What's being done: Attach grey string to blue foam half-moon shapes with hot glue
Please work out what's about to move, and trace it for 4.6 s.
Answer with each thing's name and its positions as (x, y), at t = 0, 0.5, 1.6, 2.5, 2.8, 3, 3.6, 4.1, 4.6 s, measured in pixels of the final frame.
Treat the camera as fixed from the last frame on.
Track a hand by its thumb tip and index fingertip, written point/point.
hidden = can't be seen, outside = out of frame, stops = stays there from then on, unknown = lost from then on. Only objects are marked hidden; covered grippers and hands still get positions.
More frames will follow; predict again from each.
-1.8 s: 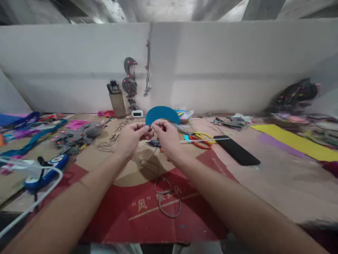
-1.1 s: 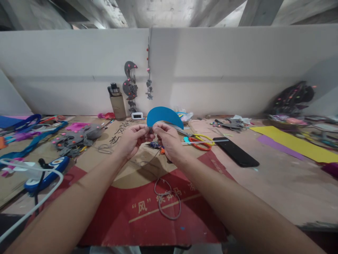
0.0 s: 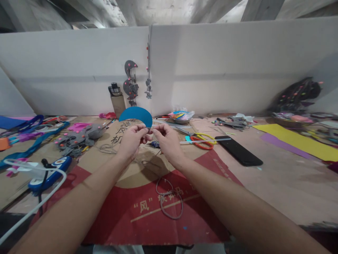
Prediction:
blue foam half-moon: (137, 113) (143, 114) (124, 104) (133, 109) stops
blue hot glue gun: (156, 144) (156, 144) (162, 145) (169, 121) (168, 123) stops
left hand: (150, 129)/(147, 128) (154, 131)/(152, 130) (137, 119)/(135, 120) (144, 125)/(143, 126) stops
right hand: (155, 129)/(153, 130) (156, 128)/(155, 129) (166, 154)/(168, 153) (169, 134)/(172, 126) (168, 136)/(169, 126) (167, 137)/(169, 125) (167, 138)/(169, 124) (167, 138)/(169, 127) (168, 137)/(170, 129)

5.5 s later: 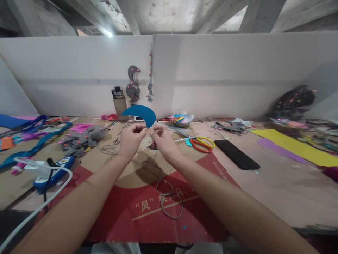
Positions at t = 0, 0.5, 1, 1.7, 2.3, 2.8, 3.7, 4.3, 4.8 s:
blue foam half-moon: (142, 111) (142, 112) (144, 113) (162, 123) (163, 121) (166, 121) (168, 121) (168, 120) (157, 125)
left hand: (147, 128)/(147, 127) (152, 130)/(150, 130) (154, 131)/(153, 132) (156, 133)/(155, 133) (153, 131)/(151, 131) (155, 132)/(153, 132) (155, 132)/(152, 132) (155, 132)/(154, 132) (159, 136)/(160, 133)
right hand: (150, 131)/(153, 128) (156, 128)/(158, 132) (157, 129)/(156, 131) (157, 131)/(154, 133) (157, 133)/(156, 136) (159, 130)/(157, 132) stops

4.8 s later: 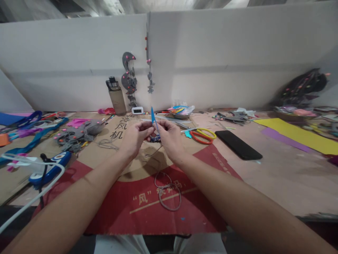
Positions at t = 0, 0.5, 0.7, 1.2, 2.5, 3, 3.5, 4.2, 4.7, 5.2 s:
blue foam half-moon: (153, 117) (137, 113) (139, 112) (141, 107) (122, 102) (136, 107) (137, 108) (124, 104) (127, 108) (132, 111)
blue hot glue gun: (156, 139) (156, 139) (156, 139) (156, 139) (162, 137) (165, 138) (165, 138) (167, 129) (167, 116) (166, 120)
left hand: (156, 129)/(157, 126) (154, 127)/(152, 127) (154, 127)/(152, 128) (152, 124)/(151, 125) (137, 116)/(136, 116) (151, 124)/(149, 124) (150, 123)/(149, 124) (137, 119)/(137, 119) (141, 123)/(140, 123) (144, 126)/(143, 126)
right hand: (155, 122)/(153, 125) (155, 124)/(157, 122) (156, 124)/(154, 123) (156, 123)/(155, 122) (166, 141)/(170, 143) (177, 133)/(177, 135) (176, 132)/(176, 133) (168, 138)/(168, 136) (166, 131)/(167, 121) unknown

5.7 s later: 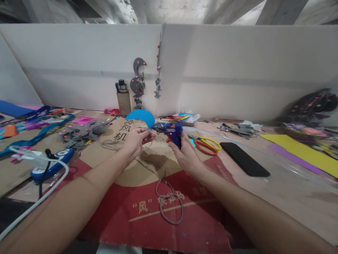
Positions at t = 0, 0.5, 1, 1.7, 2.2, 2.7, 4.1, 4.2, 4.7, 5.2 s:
blue foam half-moon: (142, 115) (143, 115) (142, 114) (143, 114) (142, 114) (140, 112) (140, 112) (143, 113) (156, 119) (155, 116)
blue hot glue gun: (172, 130) (172, 130) (172, 130) (172, 130) (173, 129) (174, 129) (175, 132) (174, 135) (170, 145) (170, 145)
left hand: (152, 131)/(151, 132) (153, 131)/(151, 131) (153, 130)/(151, 132) (153, 130)/(152, 132) (153, 129)/(152, 131) (152, 129)/(152, 130) (151, 128)/(150, 129) (154, 130)/(152, 130) (160, 135)/(159, 134) (162, 135)/(160, 136)
right hand: (170, 140)/(170, 130) (170, 141)/(169, 131) (171, 141)/(170, 129) (171, 141)/(171, 128) (171, 140)/(172, 127) (172, 140)/(173, 125) (173, 141)/(173, 138) (170, 143)/(172, 142) (167, 142)/(168, 135) (165, 139)/(168, 134)

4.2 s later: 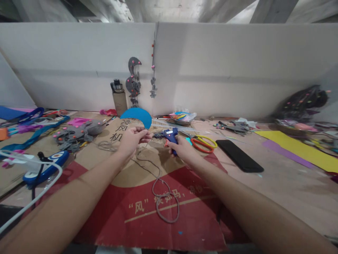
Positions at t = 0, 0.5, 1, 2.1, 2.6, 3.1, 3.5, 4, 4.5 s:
blue foam half-moon: (138, 113) (151, 119) (150, 116) (152, 115) (154, 117) (158, 118) (158, 118) (170, 125) (173, 124)
blue hot glue gun: (168, 134) (164, 145) stops
left hand: (149, 130)/(148, 130) (155, 135)/(154, 134) (157, 135)/(156, 135) (160, 135)/(158, 136) (162, 137)/(161, 139) (164, 137)/(160, 138) (162, 139)/(160, 138) (160, 135)/(158, 136) (162, 136)/(159, 137)
right hand: (166, 143)/(168, 141) (162, 141)/(163, 135) (160, 138)/(164, 134) (162, 135)/(164, 138) (164, 135)/(165, 137) (167, 134)/(167, 138) (164, 135)/(163, 138) stops

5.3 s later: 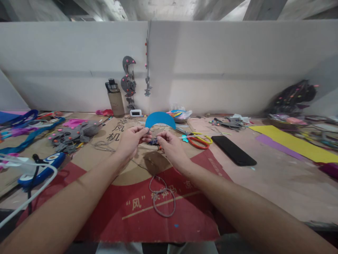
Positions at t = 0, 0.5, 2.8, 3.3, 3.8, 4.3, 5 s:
blue foam half-moon: (160, 118) (145, 105) (146, 119) (146, 120) (147, 120) stops
blue hot glue gun: (154, 142) (154, 142) hidden (164, 127) stops
left hand: (150, 128)/(150, 131) (134, 120)/(135, 121) (139, 129)/(139, 130) (141, 130)/(141, 131) stops

